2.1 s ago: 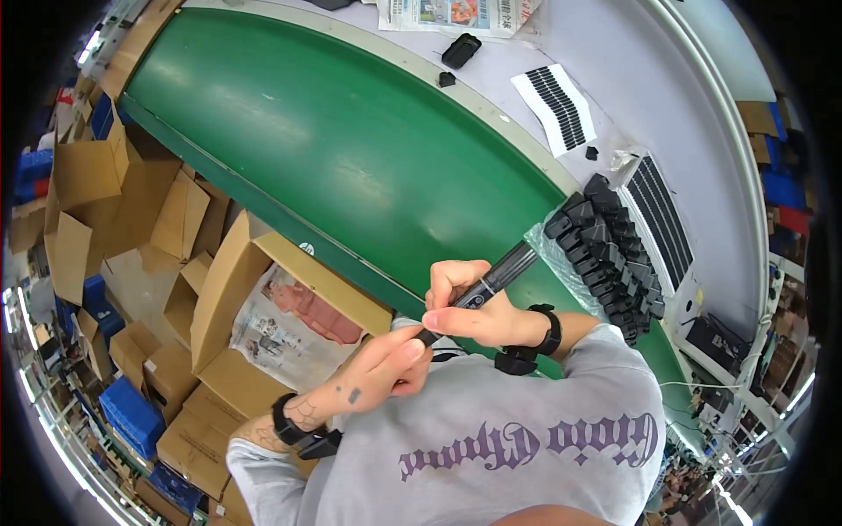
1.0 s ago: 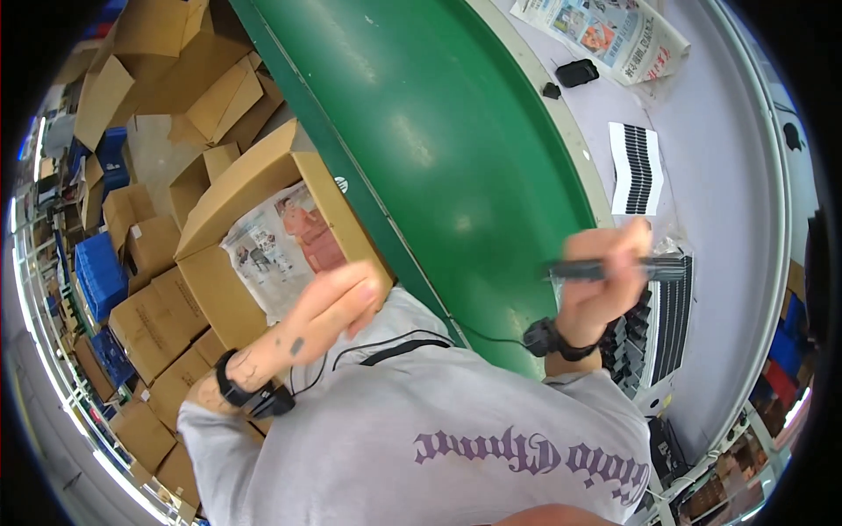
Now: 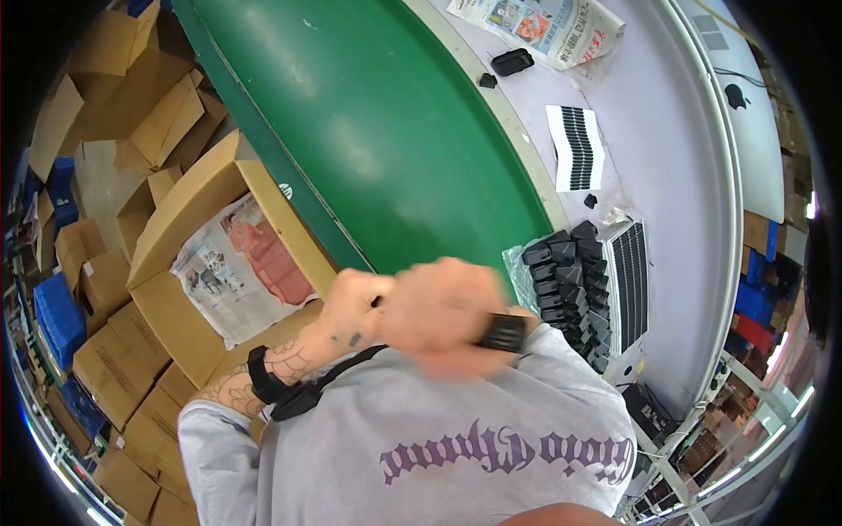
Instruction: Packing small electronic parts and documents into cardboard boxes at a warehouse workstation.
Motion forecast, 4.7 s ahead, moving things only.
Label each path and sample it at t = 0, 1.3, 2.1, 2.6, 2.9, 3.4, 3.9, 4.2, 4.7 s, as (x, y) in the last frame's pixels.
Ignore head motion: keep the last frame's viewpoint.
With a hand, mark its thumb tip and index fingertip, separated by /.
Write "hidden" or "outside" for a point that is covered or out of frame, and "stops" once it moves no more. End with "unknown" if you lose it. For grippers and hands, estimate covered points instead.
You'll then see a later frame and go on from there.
black marker pen: (460, 325) (571, 151) (589, 181) (465, 256) (442, 251) (379, 201) (545, 87) stops
black marker cap: (378, 301) (252, 322) (251, 307) (315, 291) (330, 309) (362, 252) hidden hidden hidden
left hand: (387, 311)/(370, 311) (266, 307)/(259, 328) (259, 309)/(260, 289) (333, 303)/(319, 269) (342, 328)/(331, 301) (364, 274)/(352, 251) (272, 308)/(273, 299) (278, 343)/(280, 331) (263, 315)/(266, 300)
right hand: (426, 344)/(462, 326) (558, 128)/(559, 136) (574, 142)/(578, 148) (408, 270)/(391, 270) (359, 280)/(366, 286) (366, 205)/(362, 229) (512, 144)/(527, 148) (352, 263)/(356, 242) (347, 305)/(353, 288)

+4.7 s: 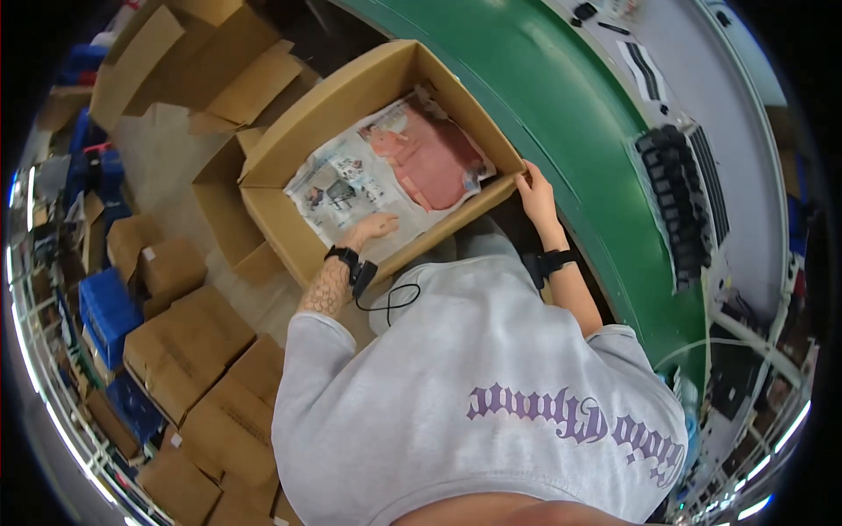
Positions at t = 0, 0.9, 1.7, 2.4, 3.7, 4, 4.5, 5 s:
black plastic housing: hidden hidden hidden hidden (678, 197) (678, 202) (678, 195) (350, 183)
black plastic housing: hidden hidden hidden hidden hidden hidden (677, 216) (378, 179)
black plastic housing: hidden hidden hidden hidden (669, 183) (669, 187) (672, 144) (376, 298)
black plastic housing: hidden hidden hidden hidden hidden hidden (655, 151) (392, 325)
black plastic housing: hidden hidden hidden hidden hidden hidden (632, 160) (412, 358)
left hand: (397, 227)/(396, 218) (465, 187)/(475, 179) (320, 187)/(303, 181) (341, 225)/(340, 235) (665, 187)/(672, 176) (663, 187)/(674, 178) (663, 129)/(657, 137) (356, 305)/(391, 291)
right hand: (516, 174)/(518, 161) (533, 308)/(533, 300) (436, 148)/(451, 127) (611, 292)/(613, 287) (671, 205)/(688, 198) (669, 205)/(684, 202) (675, 201)/(683, 195) (353, 176)/(354, 164)

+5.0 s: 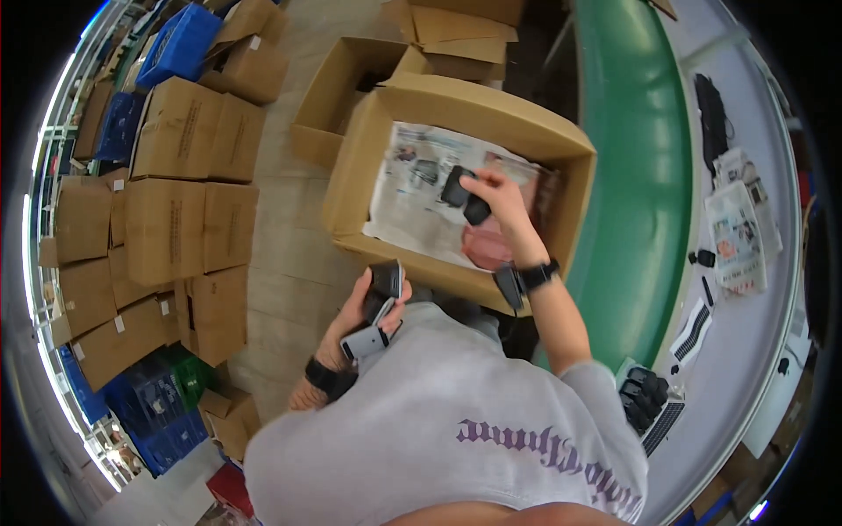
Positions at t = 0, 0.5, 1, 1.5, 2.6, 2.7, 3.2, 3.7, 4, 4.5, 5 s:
black plastic housing: (457, 185) (405, 129) (399, 131) stops
black plastic housing: (478, 208) (412, 154) (417, 156) (404, 167) (388, 152) stops
black plastic housing: (387, 279) (277, 293) (289, 295) (300, 312) (346, 268) (357, 253) (402, 179) (397, 177) (380, 173) stops
black plastic housing: (376, 308) (278, 313) (290, 316) (302, 333) (332, 290) (345, 276) (355, 321) (348, 338) (328, 298) (346, 273) (392, 198)
black plastic housing: (363, 343) (278, 341) (288, 345) hidden (324, 327) (329, 317) (357, 355) (346, 363) (334, 335) (349, 306) (353, 352)
left hand: (369, 268)/(400, 286) (259, 291)/(289, 291) (272, 293)/(304, 295) (283, 311)/(312, 310) (330, 273)/(336, 269) (344, 256)/(346, 249) (351, 313)/(373, 313) (335, 332)/(356, 322) (328, 304)/(329, 286) (345, 268)/(340, 247) (341, 333)/(358, 332)
right hand: (464, 183)/(471, 174) (401, 137)/(418, 133) (409, 135)/(428, 140) (399, 167)/(414, 152) (364, 207)/(365, 209) (361, 247)/(360, 241) (392, 178)/(400, 183) (391, 177)/(407, 185) (368, 181)/(378, 198) (362, 279)/(356, 262) (391, 200)/(409, 192)

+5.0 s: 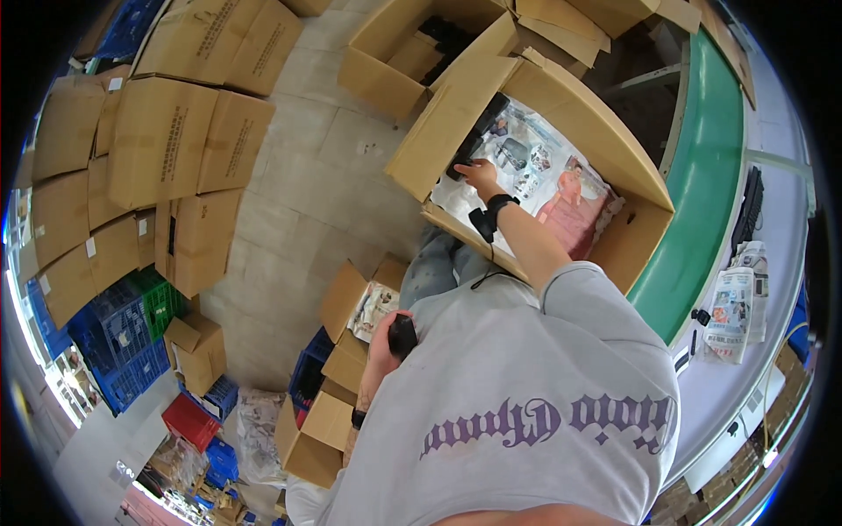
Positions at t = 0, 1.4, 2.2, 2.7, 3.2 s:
black plastic housing: (401, 335) (466, 188) (439, 189) stops
left hand: (389, 310)/(407, 312) (407, 250)/(379, 210) (358, 316)/(357, 300) (355, 307)/(357, 294) (364, 238)/(373, 231)
right hand: (455, 167)/(471, 163) (472, 199)/(462, 172) (438, 185)/(451, 184) (435, 187)/(443, 194) (454, 195)/(455, 208)

